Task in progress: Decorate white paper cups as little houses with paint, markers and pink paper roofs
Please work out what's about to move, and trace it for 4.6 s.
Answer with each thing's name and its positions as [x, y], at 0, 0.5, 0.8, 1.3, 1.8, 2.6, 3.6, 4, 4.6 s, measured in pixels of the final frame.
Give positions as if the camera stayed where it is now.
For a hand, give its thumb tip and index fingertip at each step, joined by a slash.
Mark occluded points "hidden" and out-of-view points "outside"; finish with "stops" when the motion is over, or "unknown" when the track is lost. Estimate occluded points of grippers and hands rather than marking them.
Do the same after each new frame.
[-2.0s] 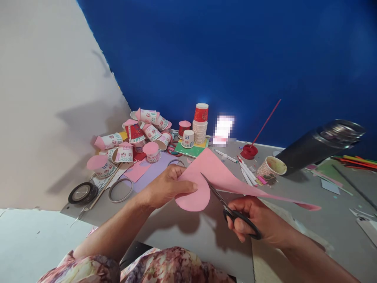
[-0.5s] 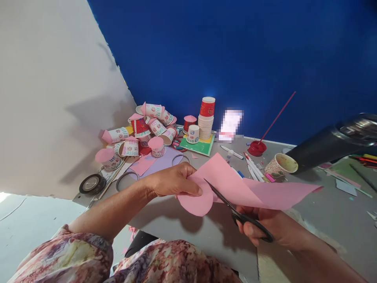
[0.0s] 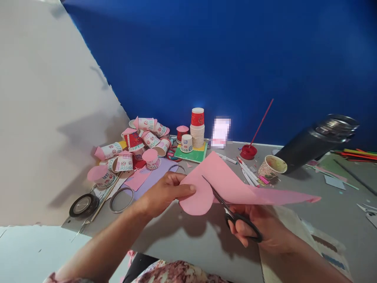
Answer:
black-handled scissors: [229, 211] [231, 215] [232, 215] [235, 217] [236, 219] [237, 222] [229, 223] [222, 216] [222, 211]
pink paper circle: [196, 196] [198, 189] [200, 192] [202, 196] [201, 198] [203, 202] [195, 206] [192, 202] [193, 197]
large pink paper sheet: [242, 187] [243, 183] [251, 196] [254, 202] [262, 209] [266, 216] [263, 216] [255, 202] [254, 196]
left hand: [200, 188]/[197, 197] [204, 180]/[189, 190] [207, 184]/[194, 193] [210, 187]/[196, 195] [210, 191]/[195, 198] [211, 194]/[195, 200] [204, 200]/[191, 205] [199, 197]/[192, 203] [202, 191]/[198, 194]
right hand: [229, 229]/[237, 232] [231, 224]/[225, 234] [234, 227]/[228, 234] [233, 230]/[233, 237] [240, 237]/[243, 250] [242, 241]/[248, 258] [233, 240]/[239, 253] [227, 227]/[226, 235] [223, 223]/[238, 242]

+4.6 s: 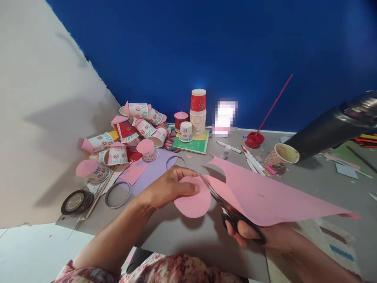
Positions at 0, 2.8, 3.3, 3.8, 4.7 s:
black-handled scissors: [228, 212] hidden hidden [248, 197] [209, 197]
pink paper circle: [193, 197] [171, 179] [159, 175] [179, 181] [180, 190]
large pink paper sheet: [270, 198] hidden [207, 206] stops
left hand: [204, 191]/[199, 193] [174, 180]/[177, 177] [161, 171]/[165, 174] [187, 179]/[185, 171] [191, 180]/[188, 186]

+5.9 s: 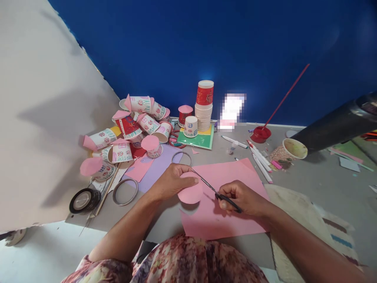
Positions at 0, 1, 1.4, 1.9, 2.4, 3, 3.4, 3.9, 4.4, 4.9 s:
black-handled scissors: [219, 195] [219, 195] [220, 195] [219, 195] [220, 195] [219, 194] [219, 194] [232, 171] [239, 169] [241, 168]
pink paper circle: [190, 189] [189, 190] [190, 189] [190, 189] [191, 186] [191, 185] [192, 185] [205, 178] [218, 181] [216, 181]
left hand: [201, 181]/[197, 184] [199, 184]/[197, 185] [201, 181]/[196, 183] [201, 182]/[196, 183] [201, 178]/[198, 179] [201, 176]/[197, 179] [201, 175]/[197, 179] [207, 177]/[200, 177] [220, 186]/[212, 186] [215, 183]/[214, 182]
right hand: [214, 208]/[223, 209] [217, 207]/[223, 210] [217, 208]/[225, 211] [215, 208]/[224, 211] [216, 207]/[226, 209] [215, 206]/[225, 208] [214, 205]/[223, 208] [224, 183]/[219, 175] [227, 181]/[229, 178] [229, 180]/[227, 168]

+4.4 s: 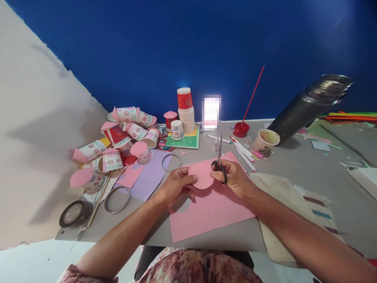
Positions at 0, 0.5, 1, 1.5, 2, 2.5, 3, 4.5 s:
black-handled scissors: [219, 161] [221, 160] [223, 163] [219, 172] [213, 165] [212, 171] [212, 170] [210, 175]
pink paper circle: [201, 175] [201, 175] [199, 185] [200, 179] [202, 178] [202, 179] stops
left hand: [202, 178]/[197, 180] [200, 177]/[200, 177] [197, 183]/[201, 182] [198, 179]/[207, 186] [208, 180]/[207, 182] [208, 179]/[206, 184] [208, 179]/[205, 186] [201, 187]/[191, 187]
right hand: [210, 174]/[212, 171] [212, 173]/[210, 163] [213, 177]/[214, 167] [209, 183]/[213, 176] [208, 178]/[211, 171] [208, 179]/[211, 175] [207, 180]/[211, 175] [207, 185]/[211, 181]

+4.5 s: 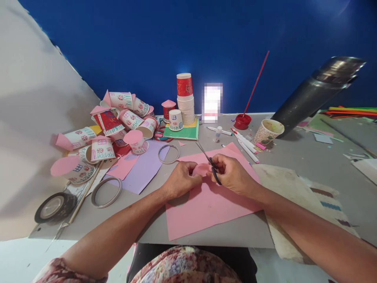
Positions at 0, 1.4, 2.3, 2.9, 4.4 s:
black-handled scissors: [211, 164] [219, 168] [212, 171] [209, 175] [211, 175]
pink paper circle: [202, 171] [203, 163] [181, 150] [184, 154] [184, 153]
left hand: [201, 177]/[190, 177] [202, 169]/[196, 176] [180, 155]/[177, 158] [180, 158]/[180, 158] [181, 154]/[180, 156]
right hand: [207, 175]/[212, 170] [225, 169]/[218, 164] [208, 179]/[216, 183] [205, 185]/[214, 190] [205, 184]/[216, 189]

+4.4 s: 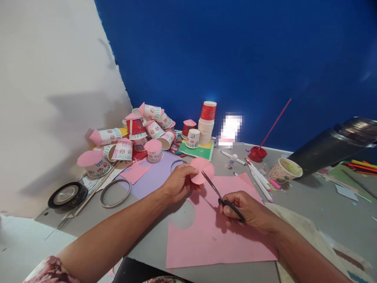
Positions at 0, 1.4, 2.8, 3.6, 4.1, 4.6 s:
black-handled scissors: [223, 201] [228, 191] [227, 187] stops
pink paper circle: [201, 171] [215, 186] [216, 194] [217, 199] stops
left hand: [199, 172]/[197, 174] [219, 186]/[212, 192] [214, 182]/[210, 184] [218, 188]/[212, 192] [216, 189]/[211, 193] [220, 191]/[212, 194]
right hand: [217, 209]/[227, 218] [226, 195]/[224, 185] [224, 195]/[229, 199] [222, 191]/[224, 197] [221, 192]/[221, 195] [222, 190]/[227, 200]

